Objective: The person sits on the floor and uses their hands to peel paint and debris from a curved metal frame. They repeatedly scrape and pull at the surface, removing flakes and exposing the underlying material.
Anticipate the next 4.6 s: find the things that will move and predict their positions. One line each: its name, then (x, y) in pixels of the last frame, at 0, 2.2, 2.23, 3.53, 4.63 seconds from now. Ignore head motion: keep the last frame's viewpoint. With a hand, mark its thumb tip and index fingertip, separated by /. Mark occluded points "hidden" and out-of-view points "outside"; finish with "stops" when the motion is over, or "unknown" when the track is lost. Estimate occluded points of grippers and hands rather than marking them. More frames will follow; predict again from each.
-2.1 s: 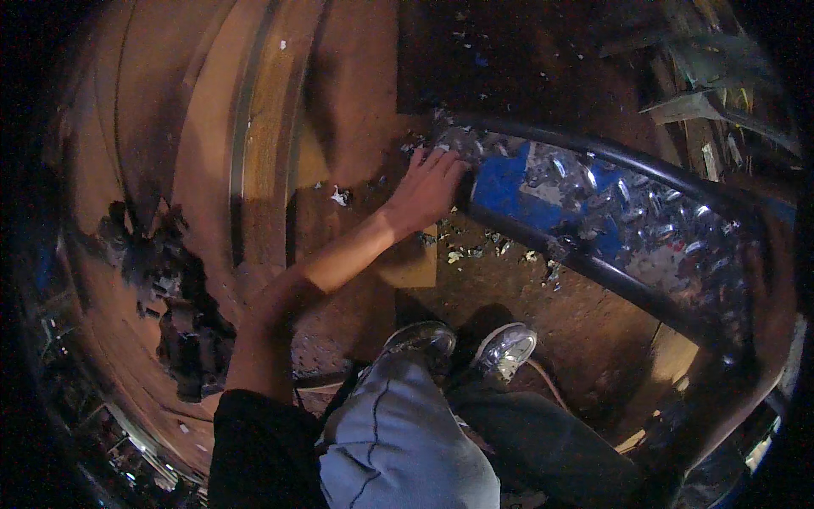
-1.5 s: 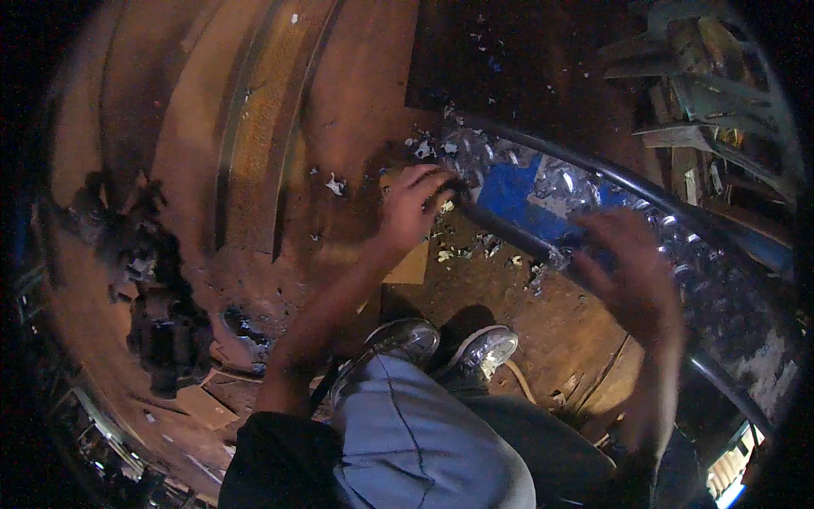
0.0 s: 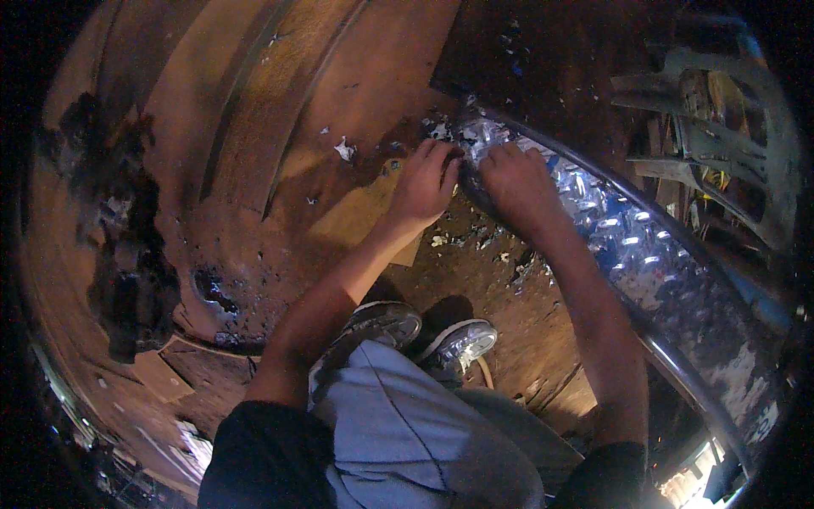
left hand: (454, 160)/(452, 150) (474, 191)/(476, 179) (474, 192)/(475, 181) (479, 189)/(474, 179) (468, 188)/(473, 179)
right hand: (496, 177)/(494, 171) (518, 161)/(509, 144) (518, 162)/(509, 145) (515, 165)/(501, 156) (513, 155)/(505, 142)

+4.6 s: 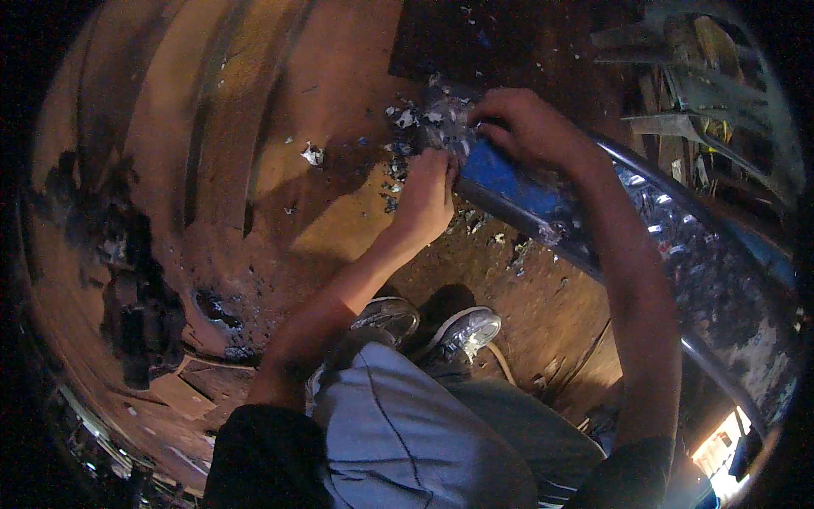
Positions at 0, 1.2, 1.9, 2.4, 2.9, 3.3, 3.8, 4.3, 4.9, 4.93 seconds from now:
left hand: (446, 173)/(449, 163) (436, 156)/(448, 143) (450, 163)/(442, 157) (418, 147)/(412, 134) (428, 142)/(427, 130) (399, 131)/(404, 115) (423, 141)/(428, 131) (428, 144)/(429, 126) (432, 150)/(430, 135) (432, 148)/(430, 135)

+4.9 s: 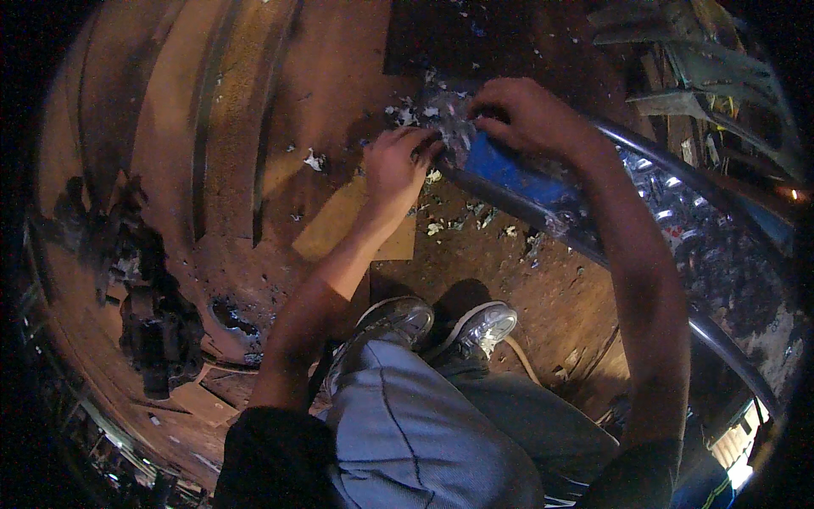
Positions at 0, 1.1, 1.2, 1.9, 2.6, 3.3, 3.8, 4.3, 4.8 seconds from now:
left hand: (434, 145)/(432, 132) (433, 146)/(437, 130) (433, 147)/(436, 130) (427, 144)/(423, 130) (430, 151)/(425, 130) (432, 149)/(436, 133) (432, 142)/(435, 134) (432, 151)/(435, 140) (429, 161)/(432, 152)

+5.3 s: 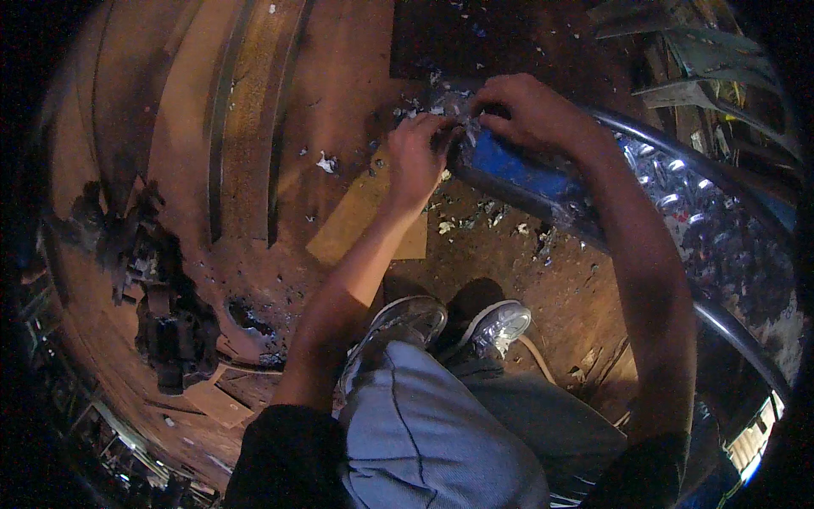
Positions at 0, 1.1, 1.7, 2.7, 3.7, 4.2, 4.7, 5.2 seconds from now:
left hand: (451, 133)/(449, 125) (442, 150)/(449, 130) (441, 155)/(442, 135) (436, 157)/(441, 137) (441, 150)/(445, 130) (442, 157)/(436, 143) (451, 158)/(445, 142) (442, 155)/(431, 145)

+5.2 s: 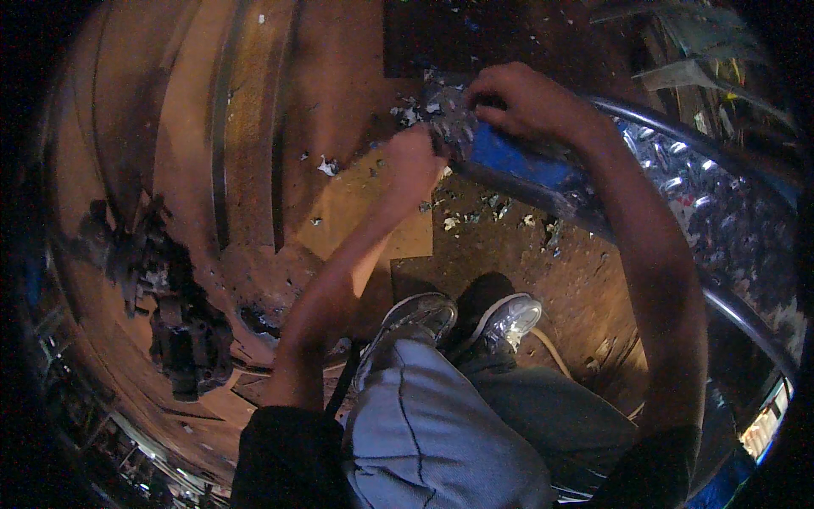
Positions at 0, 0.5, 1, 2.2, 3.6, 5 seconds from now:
left hand: (442, 151)/(430, 141) (449, 155)/(444, 147) (452, 156)/(453, 139) (456, 149)/(453, 139) (468, 138)/(461, 133) (465, 145)/(458, 136)
right hand: (483, 112)/(472, 99) (482, 112)/(470, 98) (485, 114)/(475, 101) (500, 105)/(492, 95) (502, 85)/(501, 79) (497, 81)/(496, 70)

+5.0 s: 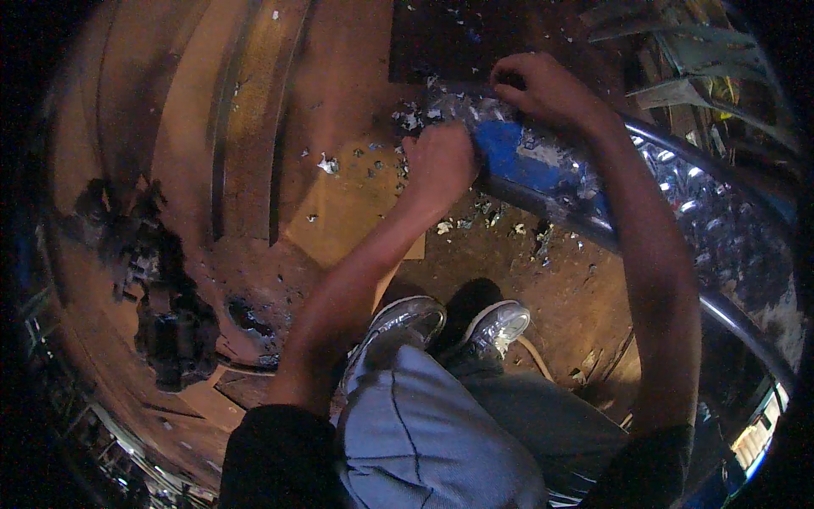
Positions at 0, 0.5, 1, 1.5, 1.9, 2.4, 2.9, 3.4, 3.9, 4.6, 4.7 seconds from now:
left hand: (462, 151)/(456, 142) (452, 152)/(449, 141) (459, 160)/(453, 150) (454, 154)/(452, 151) (466, 160)/(458, 158) (466, 172)/(453, 150) (464, 163)/(455, 154) (467, 158)/(457, 155) (467, 164)/(459, 160) (472, 152)/(461, 153) (471, 148)/(461, 150)

